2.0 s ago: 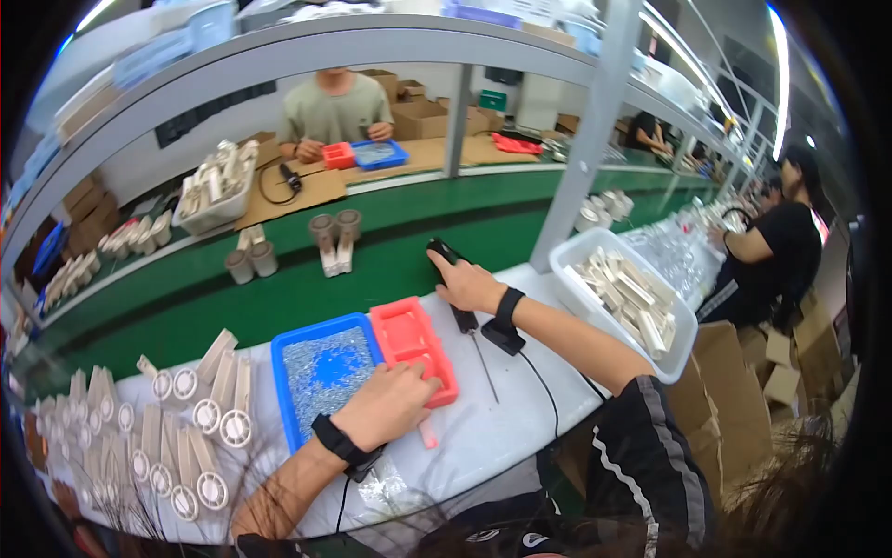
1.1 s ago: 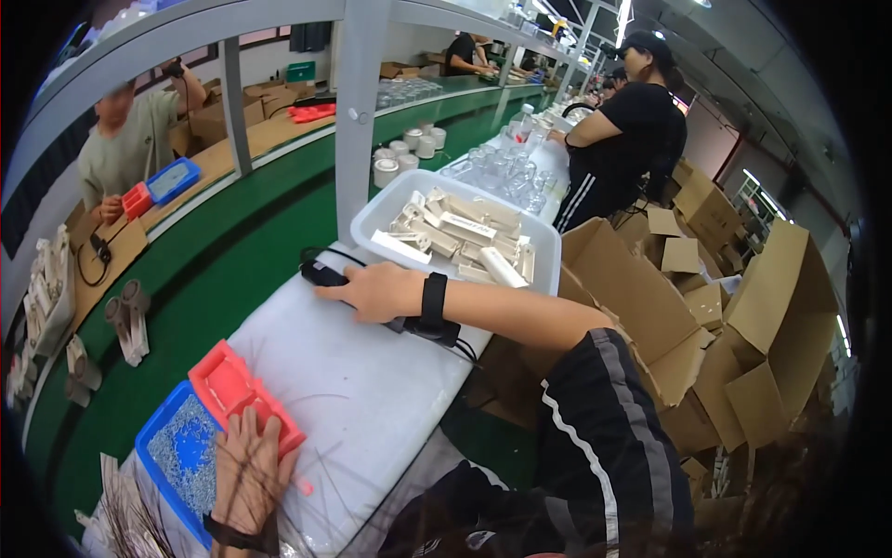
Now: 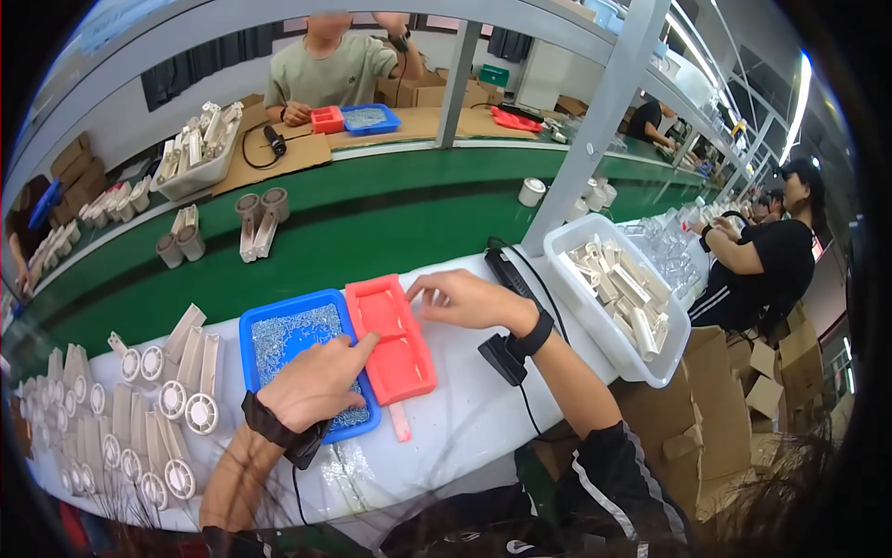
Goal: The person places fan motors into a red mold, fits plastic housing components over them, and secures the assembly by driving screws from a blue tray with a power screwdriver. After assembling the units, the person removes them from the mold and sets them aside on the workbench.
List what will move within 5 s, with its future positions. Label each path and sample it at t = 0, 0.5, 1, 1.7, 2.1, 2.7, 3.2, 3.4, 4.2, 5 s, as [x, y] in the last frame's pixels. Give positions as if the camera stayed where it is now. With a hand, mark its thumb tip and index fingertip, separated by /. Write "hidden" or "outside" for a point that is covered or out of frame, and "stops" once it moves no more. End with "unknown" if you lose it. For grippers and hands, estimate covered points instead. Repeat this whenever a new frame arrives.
white cylindrical fan motor: hidden hidden hidden hidden [599, 187] [599, 187] [599, 187] [599, 187] [555, 189] [519, 159]
white cylindrical fan motor: hidden hidden hidden hidden [578, 196] [578, 196] [565, 197] [560, 199] hidden hidden
left hand: [361, 405]/[371, 340] [355, 401]/[371, 343] [355, 383]/[374, 343] [447, 183]/[439, 171] [512, 181]/[509, 174] [526, 217]/[540, 182] [527, 221]/[550, 192] [533, 226]/[544, 187] [509, 208]/[517, 189] [480, 193]/[483, 159]
right hand: [421, 317]/[414, 300] [446, 282]/[438, 262] [505, 359]/[491, 335] [377, 321]/[383, 315] [399, 271]/[406, 288] [387, 302]/[387, 303] [389, 303]/[386, 291] [380, 306]/[376, 298] [379, 288]/[383, 299] [384, 302]/[393, 313]

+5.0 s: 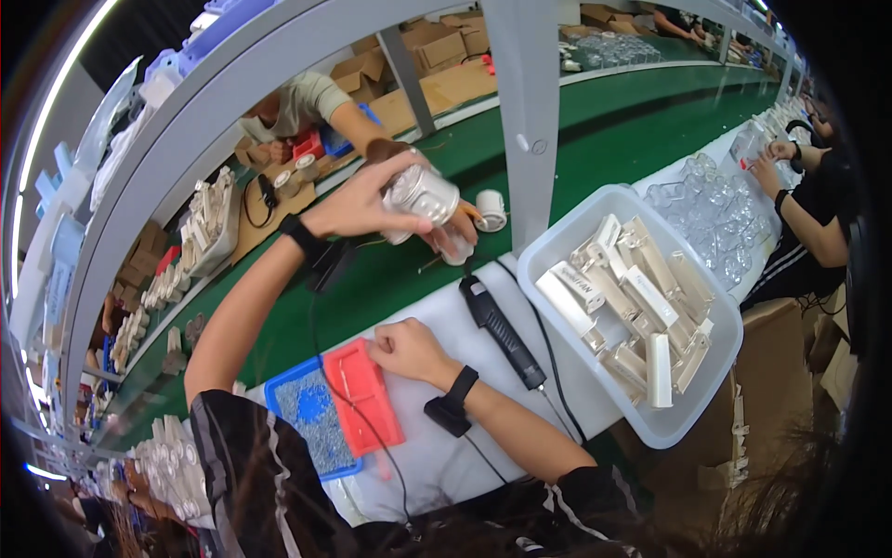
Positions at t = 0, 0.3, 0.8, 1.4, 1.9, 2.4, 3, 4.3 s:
white cylindrical fan motor: [424, 197] [426, 347] [442, 362] [442, 362] [442, 362] [438, 365] [413, 396] [369, 430]
white cylindrical fan motor: [397, 227] [427, 299] [434, 319] stops
white cylindrical fan motor: [489, 211] [489, 211] [456, 219] [398, 399] [418, 398] [384, 395] [358, 372] [383, 354]
left hand: [424, 226]/[427, 173] [425, 368]/[442, 323] [468, 233]/[465, 190] [416, 410]/[418, 371] [429, 413]/[419, 374] [380, 418]/[378, 388] [363, 388]/[344, 356] [376, 386]/[368, 335]
right hand: [370, 351]/[386, 354] [356, 437]/[378, 429] [362, 440]/[377, 432] [449, 338]/[460, 335] [519, 343]/[509, 296] [477, 372]/[431, 350] [447, 405]/[443, 344] [413, 442]/[390, 397]

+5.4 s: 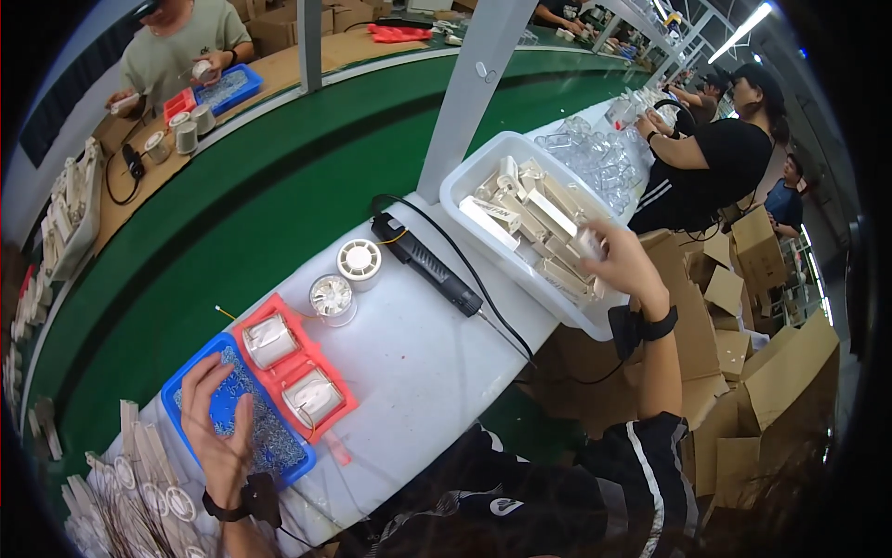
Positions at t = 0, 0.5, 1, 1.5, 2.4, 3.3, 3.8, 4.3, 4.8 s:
white cylindrical fan motor: [311, 398] [311, 398] [316, 395] [315, 394] [319, 392] [332, 386] [322, 393] stops
white cylindrical fan motor: [269, 339] [269, 339] [269, 339] [269, 339] [269, 339] [269, 339] [269, 339] [288, 335] [295, 338]
beige plastic handle housing: hidden hidden [429, 354] [471, 331] [298, 396] [313, 393] [323, 397] stops
beige plastic handle housing: hidden hidden [364, 369] [332, 379] [332, 379] [332, 379] [332, 379] [369, 355] [239, 352]
left hand: [248, 400]/[228, 369] [306, 423]/[293, 383] [325, 409]/[332, 394] [329, 411]/[331, 395] [339, 406]/[317, 394] [347, 417]/[324, 393] [311, 416]/[291, 391] [287, 331]/[289, 319] [300, 336]/[301, 324]
right hand: [576, 270]/[579, 238] [580, 231]/[587, 205] [431, 370]/[408, 322] [478, 349]/[467, 294] [350, 389]/[328, 312] [355, 374]/[324, 352] [381, 348]/[364, 305] [414, 336]/[404, 311] [337, 266]/[319, 225]

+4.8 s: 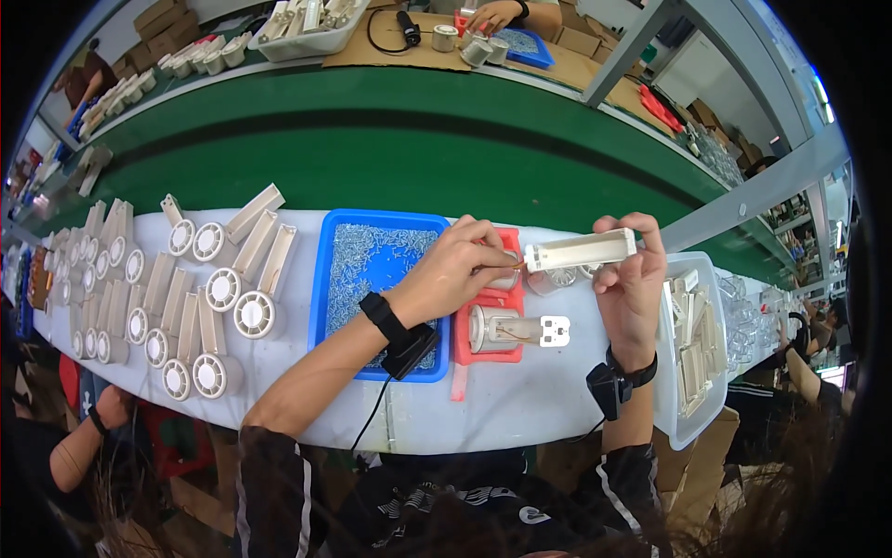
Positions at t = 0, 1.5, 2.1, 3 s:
black power screwdriver: [613, 291] [613, 291] [686, 334] [769, 394]
beige plastic handle housing: [580, 251] [518, 245] [523, 257] [523, 257]
left hand: [506, 274]/[513, 266] [483, 299]/[453, 286] [481, 296]/[452, 284] [501, 356]/[505, 326]
right hand: [630, 255]/[620, 218] [499, 275]/[516, 246] [563, 274]/[582, 246] [821, 440]/[828, 417]

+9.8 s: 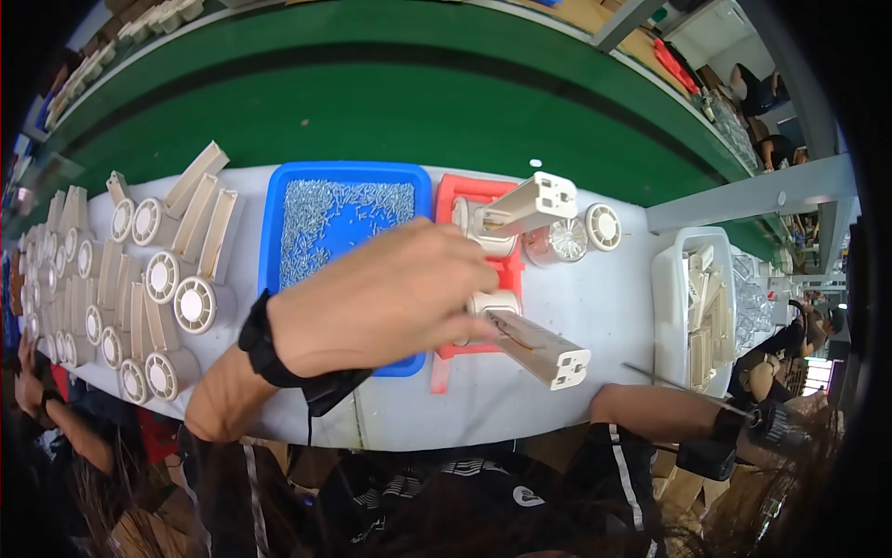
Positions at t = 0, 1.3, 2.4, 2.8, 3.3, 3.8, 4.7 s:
black power screwdriver: hidden [720, 364] [714, 339] [714, 329] [715, 332] [711, 336] [707, 336]
beige plastic handle housing: [530, 204] [550, 269] stops
left hand: [470, 330]/[486, 284] [487, 270]/[514, 234] stops

